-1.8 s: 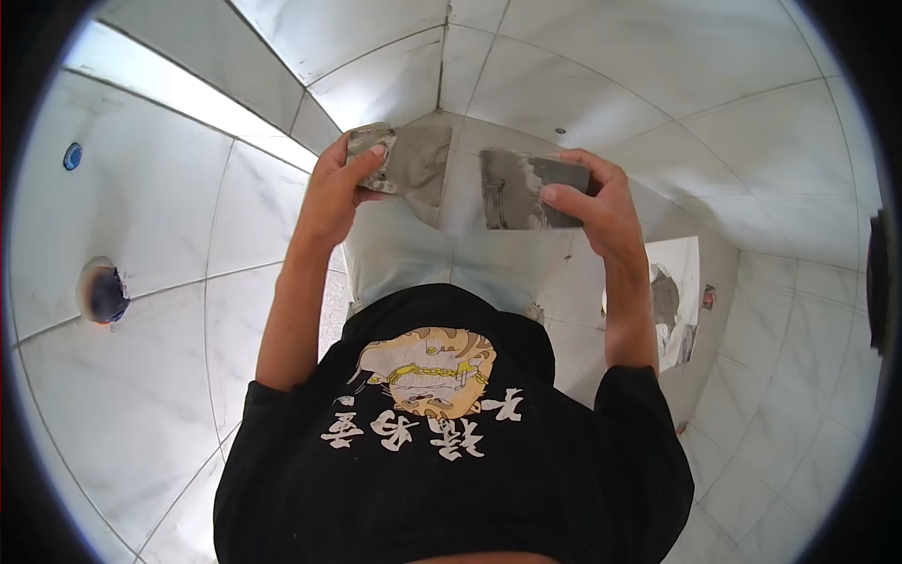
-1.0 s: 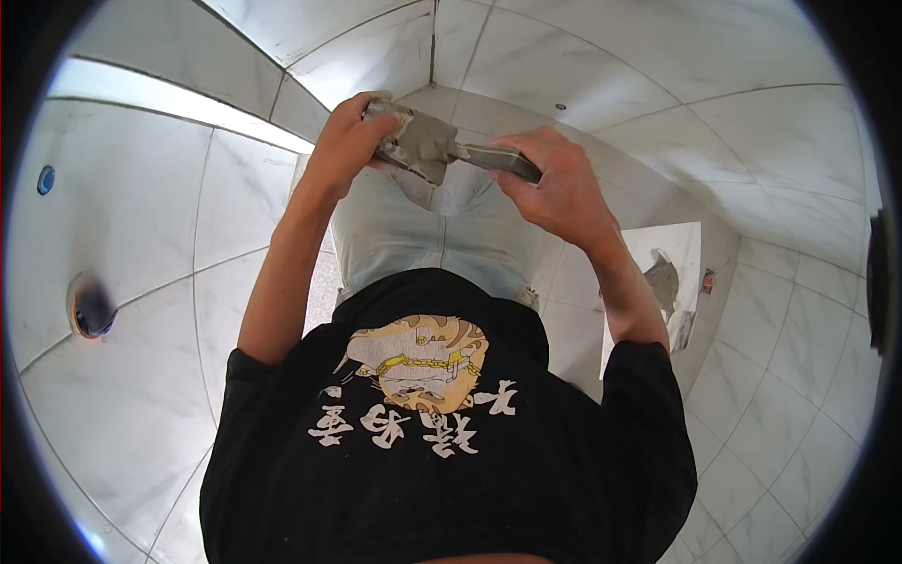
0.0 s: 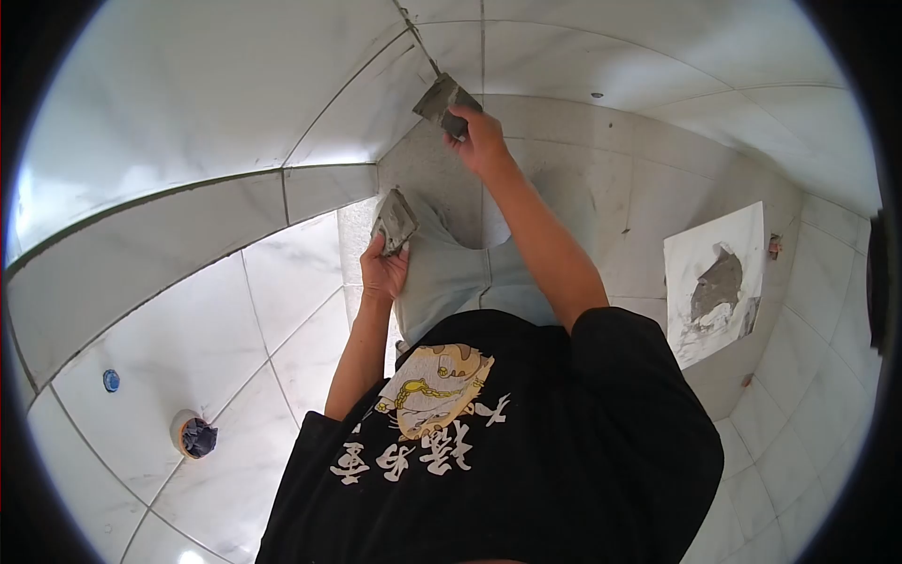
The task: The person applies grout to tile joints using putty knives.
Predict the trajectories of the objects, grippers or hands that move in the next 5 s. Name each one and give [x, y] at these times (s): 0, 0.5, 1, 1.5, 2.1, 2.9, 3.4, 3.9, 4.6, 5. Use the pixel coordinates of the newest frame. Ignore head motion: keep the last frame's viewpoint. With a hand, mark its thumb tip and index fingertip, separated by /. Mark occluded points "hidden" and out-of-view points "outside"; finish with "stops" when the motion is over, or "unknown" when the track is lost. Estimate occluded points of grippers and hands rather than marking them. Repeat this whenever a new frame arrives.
dark-handled putty knife: [447, 106] [432, 93] [404, 73] [447, 117] [435, 99] [403, 75] [369, 42] [431, 87] [439, 101] [420, 85]
right hand: [453, 106]/[456, 106] [433, 90]/[439, 88] [399, 61]/[409, 57] [456, 117]/[459, 108] [438, 98]/[445, 93] [407, 67]/[416, 55] [367, 8]/[383, 8] [450, 87]/[452, 75] [439, 96]/[447, 91] [424, 77]/[431, 72]

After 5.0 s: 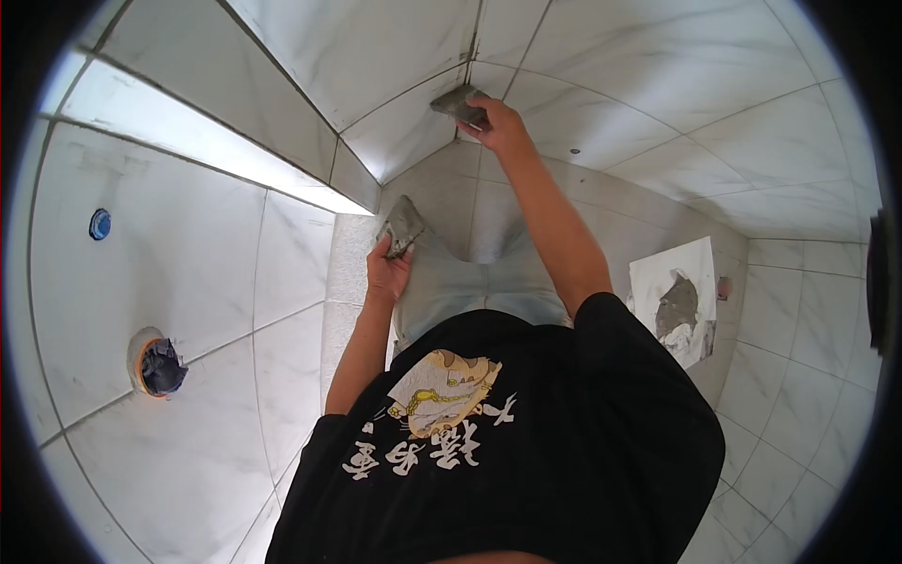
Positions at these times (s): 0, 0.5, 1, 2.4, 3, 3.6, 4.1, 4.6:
grout-covered putty knife: [401, 226] [400, 227] [405, 229] [413, 237] [415, 237] [416, 236] [415, 237] [440, 192]
dark-handled putty knife: [462, 106] [465, 74] [487, 4] [478, 126] [481, 115] [486, 94] [493, 69] [509, 157]
right hand: [469, 99]/[471, 99] [477, 62]/[479, 62] outside [480, 129]/[481, 130] [483, 115]/[486, 115] [493, 93]/[493, 94] [504, 62]/[502, 62] [540, 172]/[533, 142]

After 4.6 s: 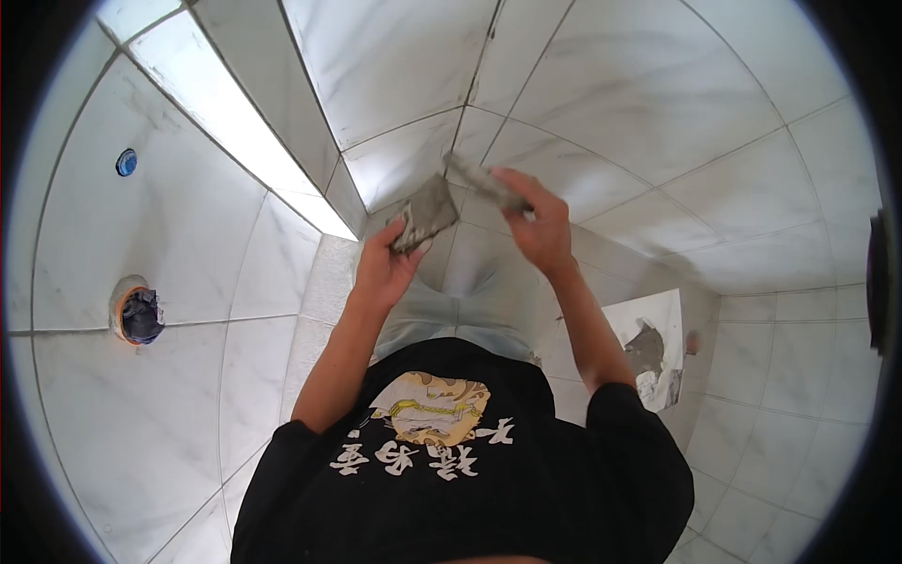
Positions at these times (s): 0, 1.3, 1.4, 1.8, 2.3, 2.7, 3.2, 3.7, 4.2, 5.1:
grout-covered putty knife: [424, 214] [454, 189] [454, 184] [427, 147] [409, 253] [392, 254] stops
dark-handled putty knife: [488, 185] [538, 191] [534, 192] [519, 204] [474, 118] [464, 120] [467, 87] [493, 10] [466, 138] [462, 114]
left hand: [398, 220]/[412, 211] [448, 175]/[445, 170] [450, 171]/[446, 165] [410, 139]/[413, 137] [397, 251]/[403, 250] [380, 254]/[386, 250] stops
right hand: [512, 201]/[509, 173] [559, 210]/[546, 187] [554, 210]/[542, 186] [530, 216]/[526, 194] [484, 119]/[483, 120] [475, 118]/[474, 119] [487, 74]/[484, 78] outside/[517, 1] [478, 137]/[478, 137] [472, 110]/[473, 112]

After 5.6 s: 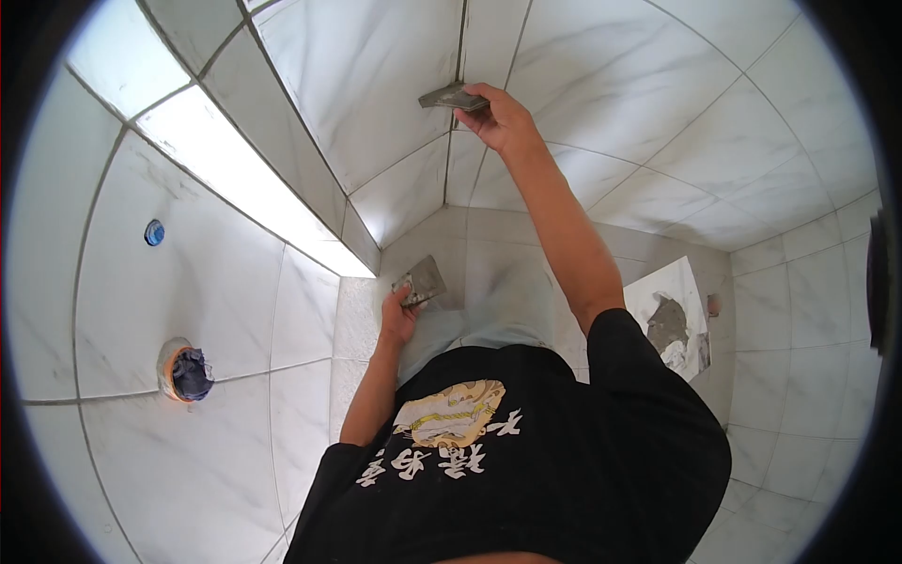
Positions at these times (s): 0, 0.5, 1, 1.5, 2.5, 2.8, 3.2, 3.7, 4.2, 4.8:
grout-covered putty knife: [419, 283] [420, 283] [428, 263] [420, 236] [417, 292] [417, 291] [418, 292] [416, 292] [421, 254] [390, 227]
dark-handled putty knife: [454, 99] [467, 7] [530, 125] [497, 202] [470, 139] [473, 128] [477, 95] [485, 40] [528, 51] [488, 180]
left hand: [406, 286]/[411, 281] [408, 287]/[413, 280] [407, 268]/[415, 260] [393, 243]/[409, 231] [403, 296]/[412, 288] [404, 296]/[411, 289] [403, 297]/[410, 290] [402, 296]/[409, 290] [400, 257]/[410, 249] [367, 238]/[379, 223]
right hand: [468, 87]/[469, 90] outside [538, 149]/[535, 126] [525, 220]/[497, 202] [473, 138]/[473, 140] [476, 127]/[479, 126] [483, 90]/[485, 91] [498, 31]/[496, 34] [515, 81]/[515, 61] [495, 198]/[490, 178]

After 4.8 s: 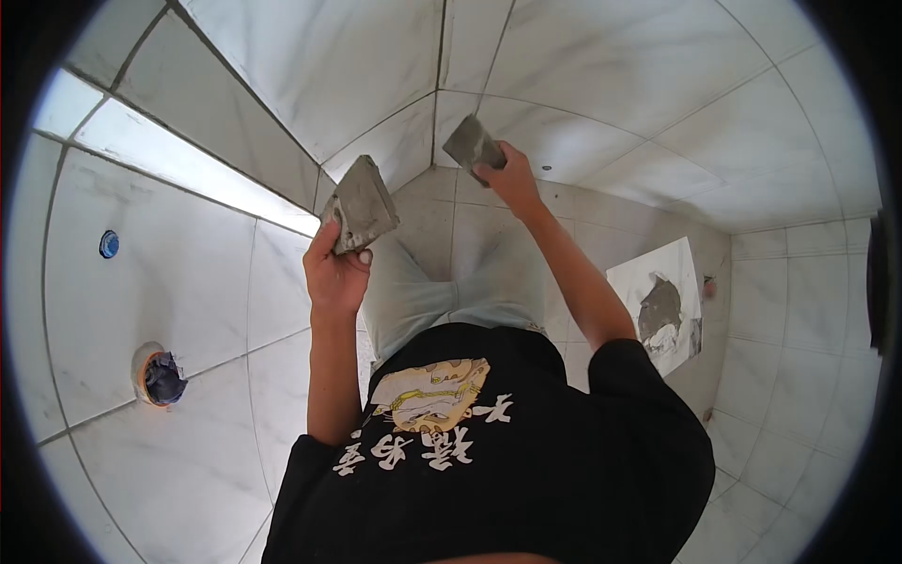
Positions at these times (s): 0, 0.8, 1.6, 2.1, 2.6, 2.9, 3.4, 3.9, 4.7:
grout-covered putty knife: [359, 206] [364, 239] [360, 253] [357, 256] [421, 237] [461, 249] [463, 201] [506, 248] [456, 291]
dark-handled putty knife: [475, 148] [436, 112] [443, 26] outside [547, 203] [558, 225] [570, 266] [565, 262] [525, 296]
left hand: [333, 220]/[347, 202] [339, 248]/[350, 236] [339, 263]/[349, 248] [335, 268]/[345, 254] [396, 246]/[409, 232] [434, 248]/[453, 233] [439, 215]/[437, 186] [484, 285]/[492, 254] [435, 294]/[452, 276]
right hand: [481, 169]/[478, 146] [442, 111]/[442, 112] [454, 17]/[451, 21] outside [580, 233]/[564, 175] [560, 257]/[560, 216] [610, 250]/[555, 251] [598, 237]/[545, 240] [537, 328]/[522, 291]

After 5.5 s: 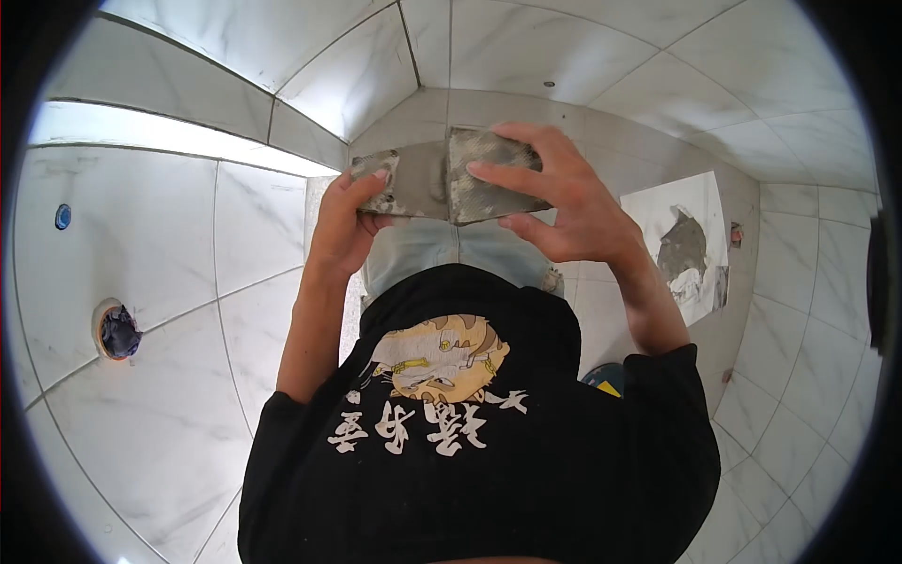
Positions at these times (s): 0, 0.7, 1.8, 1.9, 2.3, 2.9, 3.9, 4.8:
grout-covered putty knife: [399, 180] [376, 177] [366, 185] stops
dark-handled putty knife: [496, 175] [457, 106] [431, 78] [423, 85] [437, 72] [452, 92] [438, 55] [446, 63]
left hand: [376, 171]/[393, 160] [361, 182]/[374, 168] [349, 187]/[370, 172] stops
right hand: [515, 219]/[480, 172] [462, 103]/[457, 95] [427, 75]/[441, 84] [423, 80]/[437, 87] [426, 67]/[441, 76] [468, 89]/[456, 84] [430, 47]/[449, 58] [462, 62]/[445, 52]

